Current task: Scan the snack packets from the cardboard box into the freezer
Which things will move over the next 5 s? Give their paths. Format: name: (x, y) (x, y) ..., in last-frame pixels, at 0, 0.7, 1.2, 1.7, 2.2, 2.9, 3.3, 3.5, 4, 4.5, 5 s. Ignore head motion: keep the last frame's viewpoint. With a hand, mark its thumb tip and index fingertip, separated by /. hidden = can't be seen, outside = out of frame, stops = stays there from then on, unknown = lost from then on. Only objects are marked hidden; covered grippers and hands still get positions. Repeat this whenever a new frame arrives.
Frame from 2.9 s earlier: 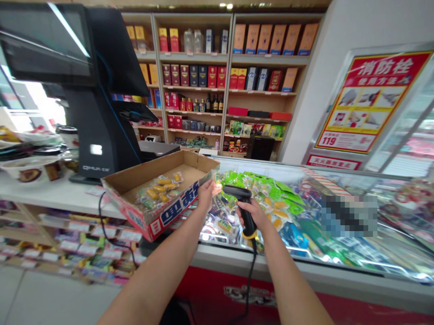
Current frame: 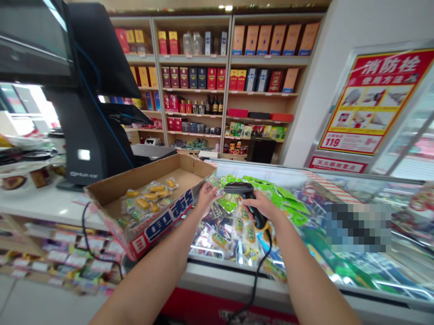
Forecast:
black and yellow barcode scanner: (249, 200) (251, 201) (247, 190) (219, 169) (248, 183) (267, 201) (247, 193) (253, 197) (253, 202) (253, 204) (250, 198)
small clear snack packet: (216, 188) (217, 188) (218, 191) (160, 171) hidden hidden hidden hidden hidden hidden hidden
small clear snack packet: hidden hidden hidden hidden (244, 228) (219, 192) (215, 186) (217, 187) (218, 188) (218, 188) (215, 185)
left hand: (220, 186)/(214, 185) (219, 185)/(213, 187) (223, 190)/(216, 189) (173, 164)/(170, 167) (251, 231)/(250, 227) (227, 191)/(220, 192) (220, 184)/(214, 184) (221, 186)/(214, 184) stops
right hand: (241, 202)/(244, 204) (244, 203)/(249, 210) (239, 189)/(241, 190) (209, 170)/(214, 173) (235, 180)/(236, 180) (257, 197)/(257, 198) (237, 194)/(241, 197) (243, 199)/(247, 203) (244, 205)/(251, 210) (243, 204)/(250, 210) (242, 198)/(244, 201)

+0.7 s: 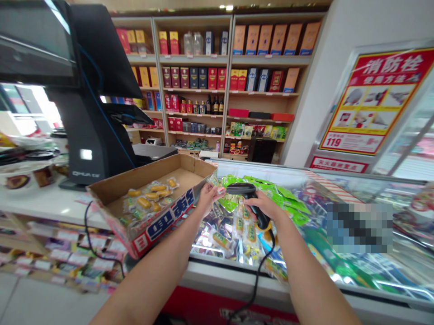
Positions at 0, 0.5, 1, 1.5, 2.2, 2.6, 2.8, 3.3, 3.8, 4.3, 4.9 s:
black and yellow barcode scanner: (252, 200) (248, 190) (220, 169) (249, 183) (268, 200) (248, 193) (253, 197) (254, 201) (253, 203) (251, 197) (218, 184)
small clear snack packet: (218, 188) (218, 190) (161, 171) hidden hidden hidden hidden hidden hidden hidden hidden
small clear snack packet: hidden hidden hidden (245, 227) (220, 192) (216, 185) (218, 187) (218, 188) (219, 188) (216, 184) hidden
left hand: (220, 185)/(214, 187) (224, 189)/(217, 189) (174, 164)/(171, 167) (252, 231)/(251, 227) (228, 191)/(221, 192) (221, 183)/(215, 183) (222, 186)/(215, 183) (224, 185)/(219, 183) (224, 185)/(218, 185) (223, 187)/(218, 184) (177, 170)/(173, 160)
right hand: (244, 202)/(250, 210) (240, 189)/(242, 190) (210, 170)/(215, 172) (236, 180)/(237, 179) (258, 197)/(258, 198) (238, 194)/(242, 196) (244, 199)/(248, 203) (245, 204)/(252, 209) (243, 203)/(251, 210) (243, 198)/(245, 201) (208, 186)/(214, 190)

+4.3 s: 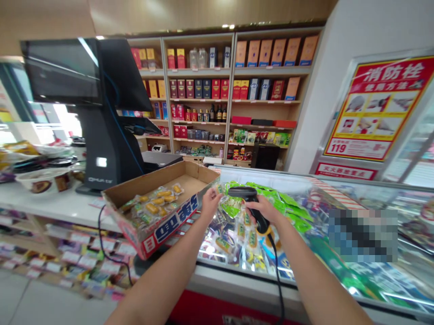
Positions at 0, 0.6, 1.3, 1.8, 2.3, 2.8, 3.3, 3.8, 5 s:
black and yellow barcode scanner: (252, 203) (221, 191) (244, 197) (246, 203) (244, 206) (245, 205) (245, 204) (219, 187) (252, 201)
small clear snack packet: (224, 246) (224, 246) (221, 202) (220, 193) (220, 193) (220, 192) (221, 194) hidden hidden
left hand: (226, 193)/(221, 190) (182, 176)/(179, 168) (227, 215)/(220, 210) (226, 197)/(221, 187) (228, 198)/(224, 188) (229, 199)/(225, 189) (227, 198)/(224, 191) (174, 174)/(170, 158) (227, 204)/(228, 198)
right hand: (244, 204)/(246, 206) (211, 191)/(217, 196) (236, 195)/(238, 198) (238, 203)/(240, 206) (236, 205)/(238, 208) (237, 204)/(240, 209) (237, 201)/(239, 205) (210, 188)/(215, 193) (245, 198)/(246, 201)

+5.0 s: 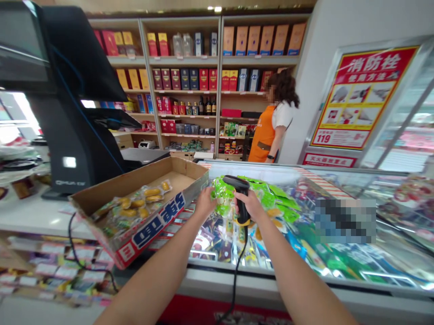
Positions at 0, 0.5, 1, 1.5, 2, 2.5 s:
black and yellow barcode scanner: (241, 196) (242, 196) (242, 197) (237, 203) stops
small clear snack packet: (215, 194) (217, 200) (208, 189) (209, 192) stops
left hand: (217, 199)/(217, 193) (217, 204)/(220, 203) (212, 190)/(211, 191) stops
right hand: (233, 193)/(235, 196) (235, 193)/(237, 198) (236, 194)/(235, 194) (230, 201)/(230, 204) stops

